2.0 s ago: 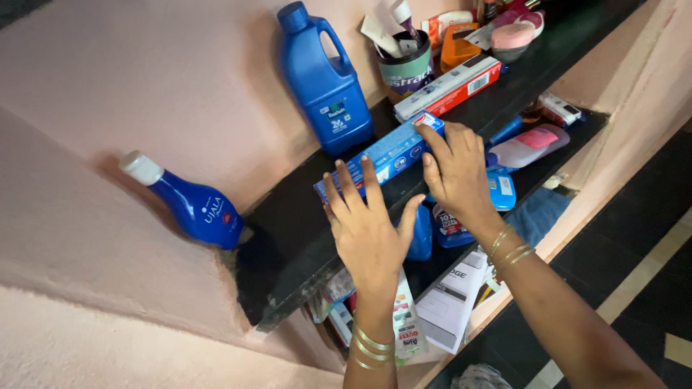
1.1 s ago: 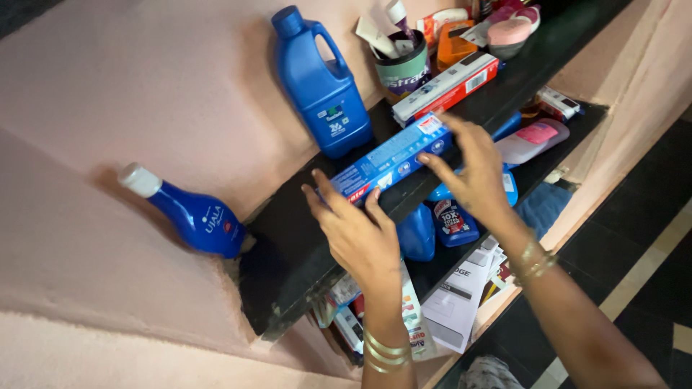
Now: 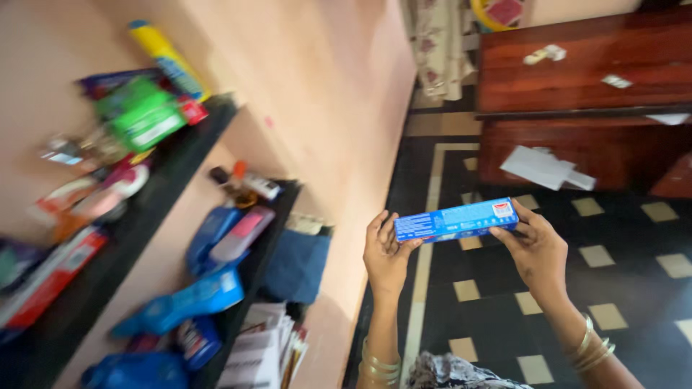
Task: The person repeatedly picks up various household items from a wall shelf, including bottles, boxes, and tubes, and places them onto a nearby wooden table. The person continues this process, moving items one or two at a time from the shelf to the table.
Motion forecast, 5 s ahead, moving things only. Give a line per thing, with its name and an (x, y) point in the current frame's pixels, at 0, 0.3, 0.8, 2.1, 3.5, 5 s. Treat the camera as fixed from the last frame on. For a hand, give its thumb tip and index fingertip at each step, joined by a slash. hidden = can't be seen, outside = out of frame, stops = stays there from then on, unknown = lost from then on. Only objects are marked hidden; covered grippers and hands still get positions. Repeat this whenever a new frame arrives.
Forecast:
blue toothpaste box: (454, 221) (572, 183) (622, 81) (617, 52) hidden hidden
white and red toothpaste box: (52, 281) (52, 281) (52, 281) (52, 281) (52, 281) outside
left hand: (415, 243)/(387, 216) (501, 212)/(481, 185) (569, 126)/(555, 110) (577, 102)/(556, 89) (299, 200)/(301, 197) outside
right hand: (494, 231)/(511, 202) (586, 216)/(611, 192) (634, 147)/(663, 133) (613, 94)/(634, 77) (304, 179)/(295, 181) outside

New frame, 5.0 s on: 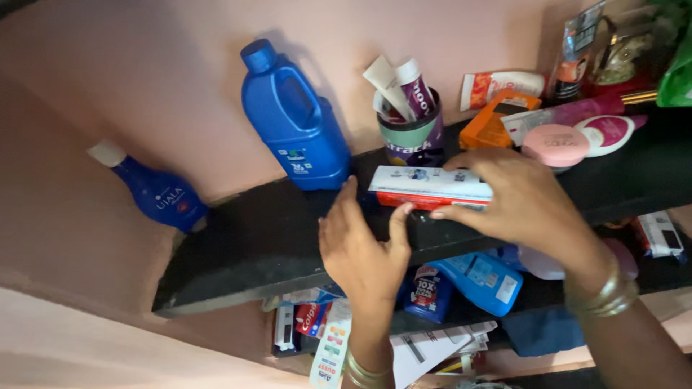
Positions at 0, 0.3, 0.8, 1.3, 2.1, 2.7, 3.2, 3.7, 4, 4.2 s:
white and red toothpaste box: (438, 188) (451, 200) (497, 223) (507, 224) outside hidden hidden hidden hidden hidden
small jar with pink lid: (555, 147) (555, 147) (555, 147) (573, 140) outside hidden hidden hidden hidden hidden
left hand: (406, 201)/(350, 177) (429, 208)/(367, 173) (482, 267)/(418, 200) (498, 271)/(421, 200) outside/(687, 296) unknown
right hand: (439, 216)/(451, 168) (462, 229)/(486, 188) (542, 190)/(560, 136) (548, 177)/(565, 118) outside unknown

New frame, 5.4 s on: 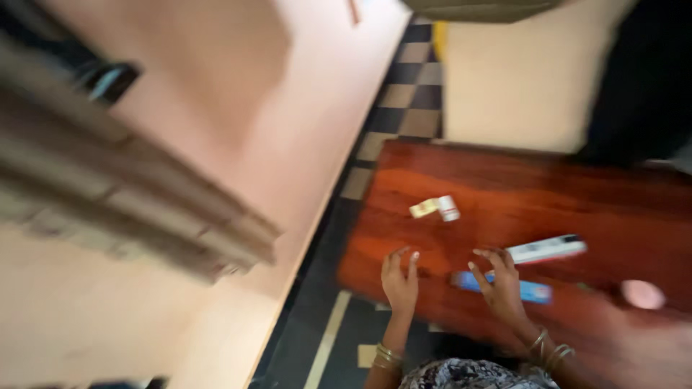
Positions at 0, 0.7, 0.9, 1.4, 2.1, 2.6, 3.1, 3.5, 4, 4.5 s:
cream floral curtain: (119, 173) (144, 155) (151, 150) (171, 127) (235, 91) stops
left hand: (415, 254)/(406, 249) (119, 386)/(135, 365) (73, 388)/(93, 368) (93, 331)/(106, 317) (82, 334)/(89, 325) outside outside outside outside outside

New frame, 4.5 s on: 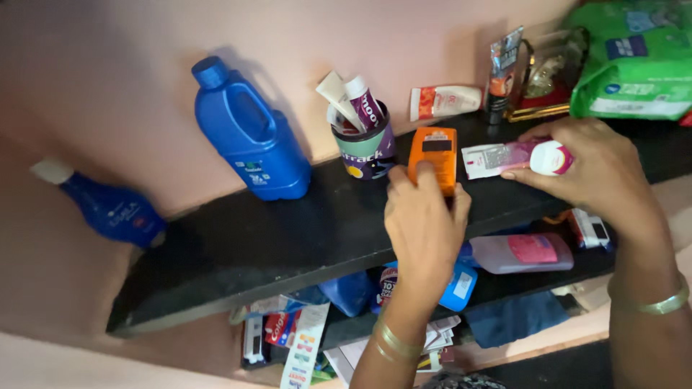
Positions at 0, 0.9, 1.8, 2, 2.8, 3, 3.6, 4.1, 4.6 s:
orange soap box: (434, 159) (495, 215) outside outside outside outside outside outside outside
pink and white tube: (506, 158) outside hidden hidden hidden hidden hidden hidden hidden
small white and magenta bottle: (550, 158) outside hidden hidden hidden hidden hidden hidden hidden
left hand: (456, 185)/(426, 168) (516, 255)/(492, 225) outside outside outside outside outside outside outside
right hand: (510, 177)/(533, 140) outside unknown

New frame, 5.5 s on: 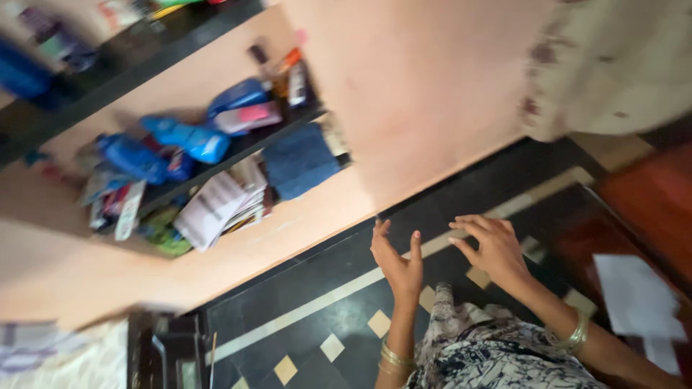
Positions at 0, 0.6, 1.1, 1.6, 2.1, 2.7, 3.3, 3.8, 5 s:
light blue bottle: (187, 138) (187, 138) (187, 138) (187, 163) (198, 153) (223, 151) (471, 225) outside outside
translucent pink bottle with blue cap: (245, 118) (245, 118) (245, 118) (242, 142) (286, 142) (355, 208) (544, 342) outside outside
left hand: (417, 233)/(388, 222) (259, 206)/(234, 199) (197, 182)/(175, 178) (180, 157)/(151, 162) (190, 141)/(160, 148) (252, 167)/(232, 152) (479, 245)/(477, 214) (685, 291)/(678, 257) outside
right hand: (453, 242)/(455, 227) (281, 183)/(282, 171) (246, 163)/(242, 138) (263, 151)/(254, 125) (275, 163)/(287, 153) (338, 220)/(353, 209) (507, 329)/(535, 333) outside outside

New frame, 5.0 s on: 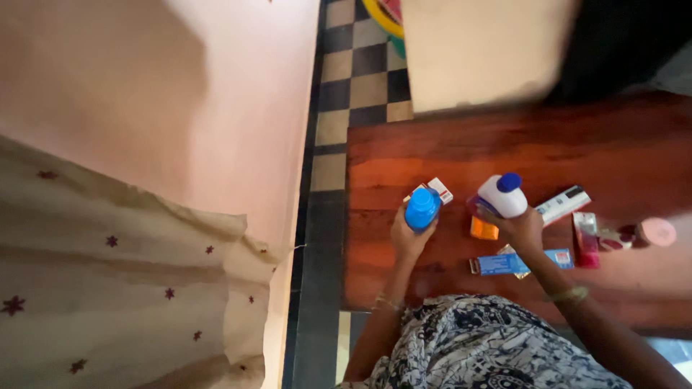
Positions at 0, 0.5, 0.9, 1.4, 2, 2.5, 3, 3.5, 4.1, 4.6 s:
light blue bottle: (422, 210) (406, 207) (421, 224) (421, 224) (421, 224) (421, 224) hidden hidden hidden hidden
translucent pink bottle with blue cap: (498, 199) (464, 164) (461, 162) (493, 159) (493, 159) hidden hidden hidden hidden hidden
left hand: (436, 220)/(409, 200) (422, 222)/(396, 205) (419, 241)/(389, 220) (414, 273)/(387, 253) (338, 383)/(316, 354) outside outside unknown
right hand: (479, 213)/(494, 203) (451, 178)/(466, 168) (454, 187)/(471, 170) (495, 244)/(509, 234) outside outside outside unknown

